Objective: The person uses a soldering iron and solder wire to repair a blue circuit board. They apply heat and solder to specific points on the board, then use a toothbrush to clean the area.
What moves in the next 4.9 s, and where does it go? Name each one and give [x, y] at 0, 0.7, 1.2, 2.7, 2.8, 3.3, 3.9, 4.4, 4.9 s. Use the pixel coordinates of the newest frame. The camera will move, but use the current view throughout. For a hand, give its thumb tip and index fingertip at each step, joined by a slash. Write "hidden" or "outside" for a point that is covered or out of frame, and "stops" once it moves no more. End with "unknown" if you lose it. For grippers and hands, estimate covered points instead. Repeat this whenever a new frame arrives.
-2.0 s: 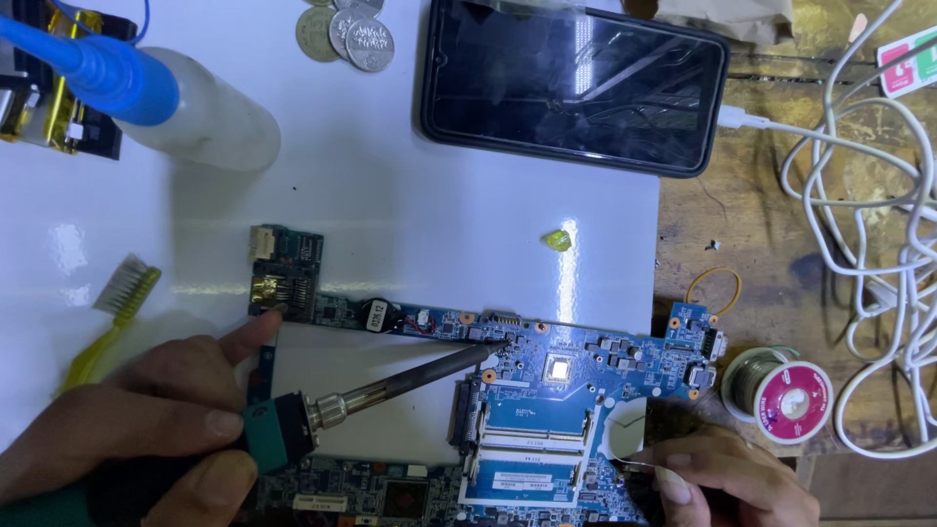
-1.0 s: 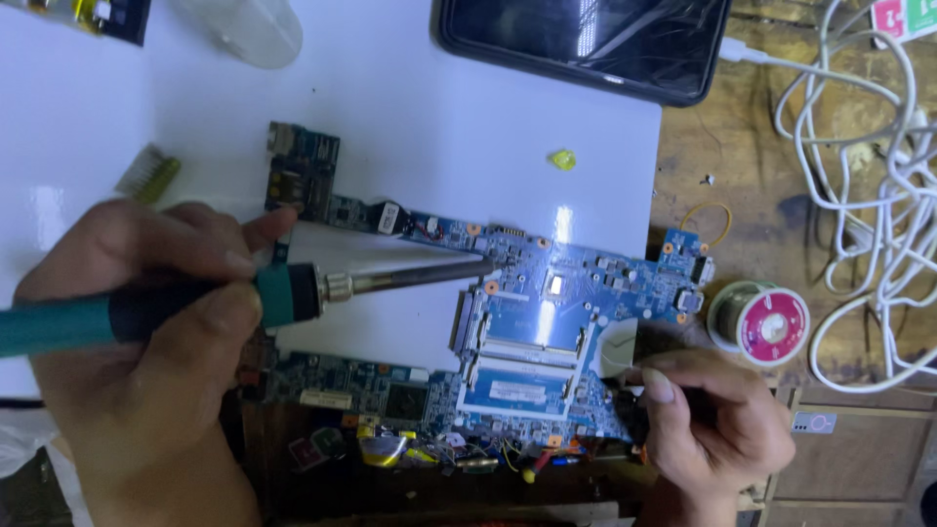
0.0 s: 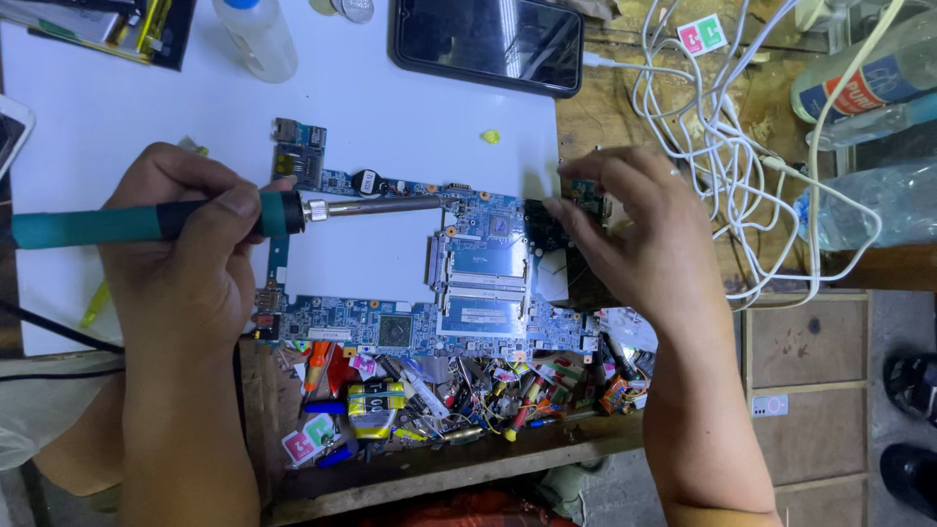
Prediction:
teal-handled soldering iron: [275, 214] [276, 219] [273, 227] [222, 215] [224, 212] [239, 217] [240, 208] [245, 210] [238, 215]
blue circuit board: [442, 266] [442, 266] [442, 266] [486, 276] [492, 275] [450, 289] [461, 312] [463, 296] [450, 292]
small yellow lump of flux: [490, 136] [498, 140] [585, 212] hidden hidden hidden hidden hidden hidden
left hand: [242, 195]/[227, 200] [248, 200]/[233, 199] [245, 208]/[234, 204] [169, 207]/[173, 220] [169, 208]/[177, 221] [188, 212]/[188, 225] [187, 206]/[192, 221] [195, 211]/[196, 221] [185, 214]/[183, 225]
right hand: [556, 203]/[571, 169] [507, 160]/[507, 131] [588, 231]/[603, 215] [640, 376]/[632, 395] [642, 385]/[629, 401] [553, 455]/[539, 431] [485, 473]/[475, 474] [437, 481]/[423, 461] [398, 507]/[392, 447]

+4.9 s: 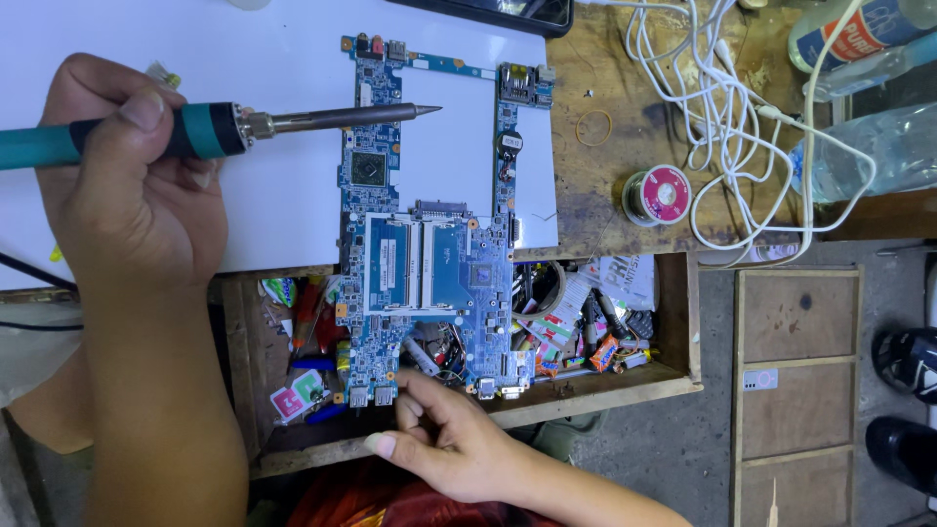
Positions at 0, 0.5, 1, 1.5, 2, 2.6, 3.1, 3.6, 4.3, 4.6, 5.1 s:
teal-handled soldering iron: [208, 129] [207, 133] [214, 131] [224, 163] [226, 181] [213, 203] [189, 245] [227, 190] [259, 222] [261, 229] [230, 271]
small yellow lump of flux: hidden hidden hidden hidden hidden hidden [570, 362] [570, 360] [494, 226] [495, 210] [530, 209]
short piece of solder wire: hidden hidden hidden hidden hidden [573, 362] [560, 382] [561, 383] hidden hidden hidden
left hand: [149, 120]/[148, 136] [145, 121]/[147, 138] [162, 113]/[163, 129] [185, 145]/[200, 159] [201, 164]/[209, 162] [187, 199]/[196, 175] [184, 254]/[179, 239] [187, 177]/[197, 185] [241, 220]/[217, 204] [234, 232]/[222, 211] [215, 285]/[218, 233]
right hand: [381, 445]/[376, 390] [519, 402]/[502, 368] [560, 361]/[564, 352] [562, 359]/[568, 349] [555, 372]/[563, 358] [570, 366]/[574, 343] [567, 367]/[579, 351] [574, 367]/[582, 347] [491, 233]/[506, 210] [497, 221]/[514, 204] [537, 216]/[549, 203]

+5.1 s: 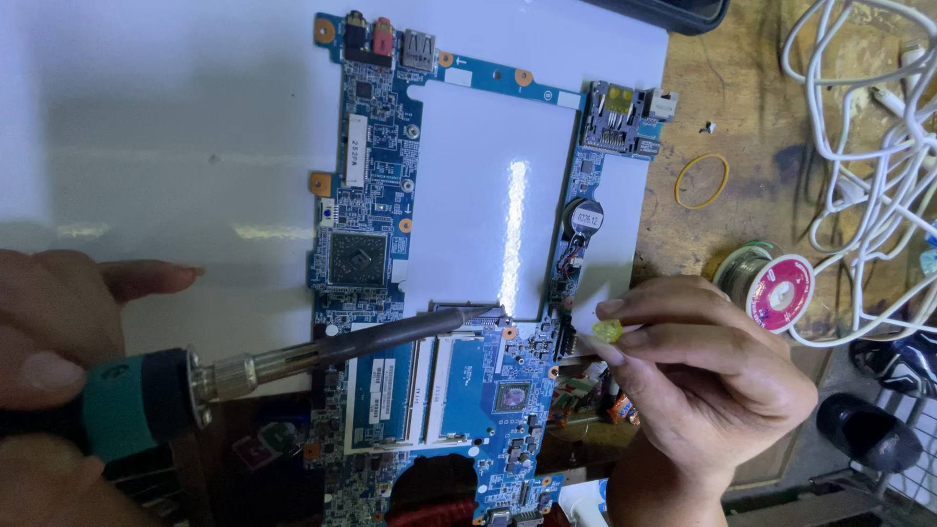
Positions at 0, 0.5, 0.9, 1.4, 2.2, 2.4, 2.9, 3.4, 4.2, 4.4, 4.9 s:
teal-handled soldering iron: [129, 404] [131, 401] [120, 410] [124, 410] [220, 406] [222, 390] [224, 388] [223, 385] [231, 385] [234, 387] [222, 393]
small yellow lump of flux: [608, 331] [584, 322] [588, 322] [583, 324] [521, 331] [507, 325] [503, 324] [500, 324] [503, 325] [506, 325] [523, 328]
left hand: [107, 416]/[93, 357] [126, 447]/[95, 358] [108, 441]/[89, 378] [122, 447]/[82, 359] [184, 416]/[151, 347] [193, 393]/[146, 341] [209, 378]/[146, 344] [221, 378]/[157, 355] [236, 388]/[169, 347] [236, 390]/[178, 349] [203, 396]/[151, 359]
right hand: [617, 347]/[640, 334] [590, 337]/[613, 323] [592, 338]/[615, 322] [588, 334]/[616, 320] [521, 357]/[546, 328] [511, 354]/[528, 323] [513, 351]/[527, 322] [510, 348]/[524, 319] [515, 348]/[527, 321] [516, 344]/[530, 322] [535, 344]/[553, 321]

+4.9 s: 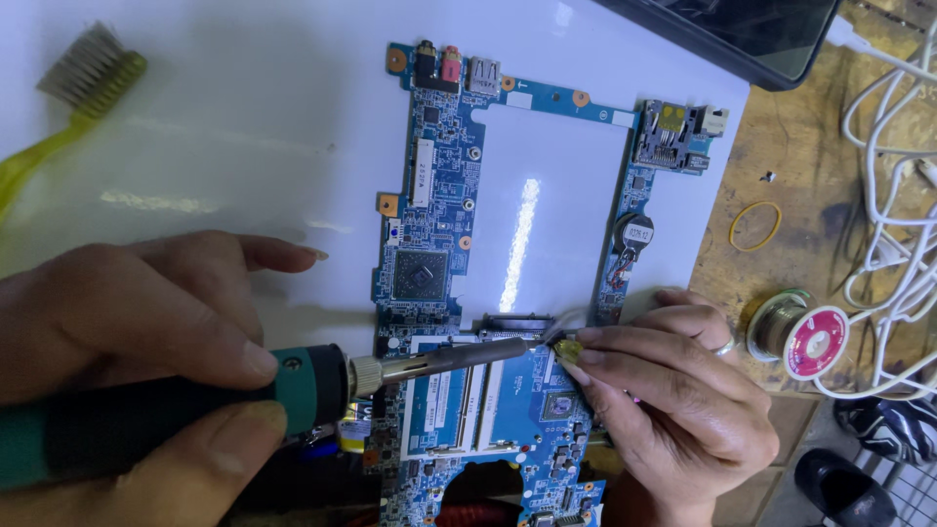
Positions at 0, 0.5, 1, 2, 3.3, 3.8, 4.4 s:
teal-handled soldering iron: [305, 388] [310, 385] [299, 389] [323, 390] [269, 379] [159, 293] [153, 327]
small yellow lump of flux: [568, 350] [569, 337] [567, 338] [551, 344] [592, 330] [595, 268] [678, 226]
left hand: [284, 389]/[248, 350] [299, 381]/[257, 345] [281, 390]/[236, 359] [316, 393]/[268, 353] [231, 386]/[192, 342] [102, 324]/[98, 303] [29, 346]/[7, 358]
right hand: [578, 366]/[600, 346] [578, 351]/[599, 335] [579, 358]/[598, 339] [552, 361]/[575, 344] [601, 346]/[628, 331] [626, 315]/[637, 310] [653, 433]/[676, 417]

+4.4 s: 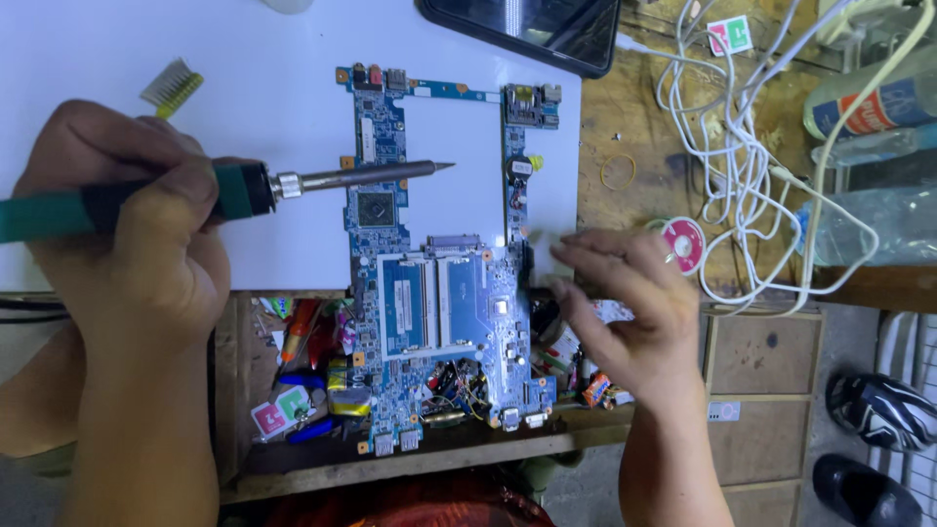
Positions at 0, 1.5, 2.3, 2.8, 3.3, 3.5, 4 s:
teal-handled soldering iron: [237, 190] [269, 161] [267, 176] [259, 175] [237, 194] [237, 200] [328, 207]
short piece of solder wire: hidden hidden hidden hidden [499, 307] [499, 274] [479, 254]
left hand: [180, 187]/[170, 190] [220, 149]/[207, 159] [220, 159]/[214, 173] [209, 144]/[194, 163] [190, 168]/[171, 178] [184, 182]/[171, 192] [278, 203]/[261, 203]
right hand: [562, 285]/[563, 252] [621, 336]/[632, 312] [594, 379]/[598, 368] [650, 367]/[676, 344] [527, 314]/[528, 293] [524, 290]/[523, 267] [514, 269]/[517, 251]

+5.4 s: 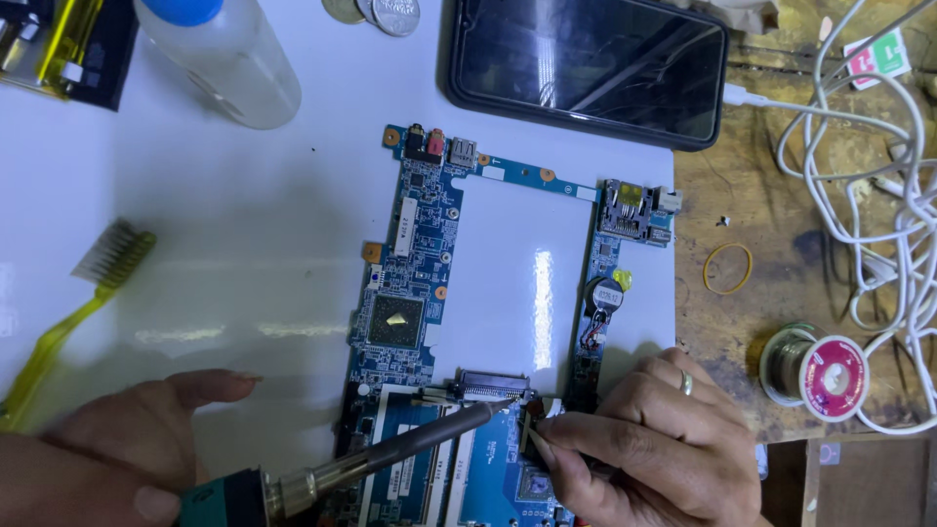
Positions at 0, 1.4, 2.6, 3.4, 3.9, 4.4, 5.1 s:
teal-handled soldering iron: [217, 505] [228, 505] [200, 452] [223, 448] stops
left hand: [152, 485]/[147, 483] [149, 491]/[145, 483] [123, 401]/[113, 428] [155, 373]/[136, 418] [152, 382]/[130, 414] [154, 376]/[132, 436] [157, 375]/[134, 427]
right hand: [538, 441]/[552, 412] [532, 441]/[543, 419] [533, 451]/[543, 429] [524, 448]/[538, 425] stops

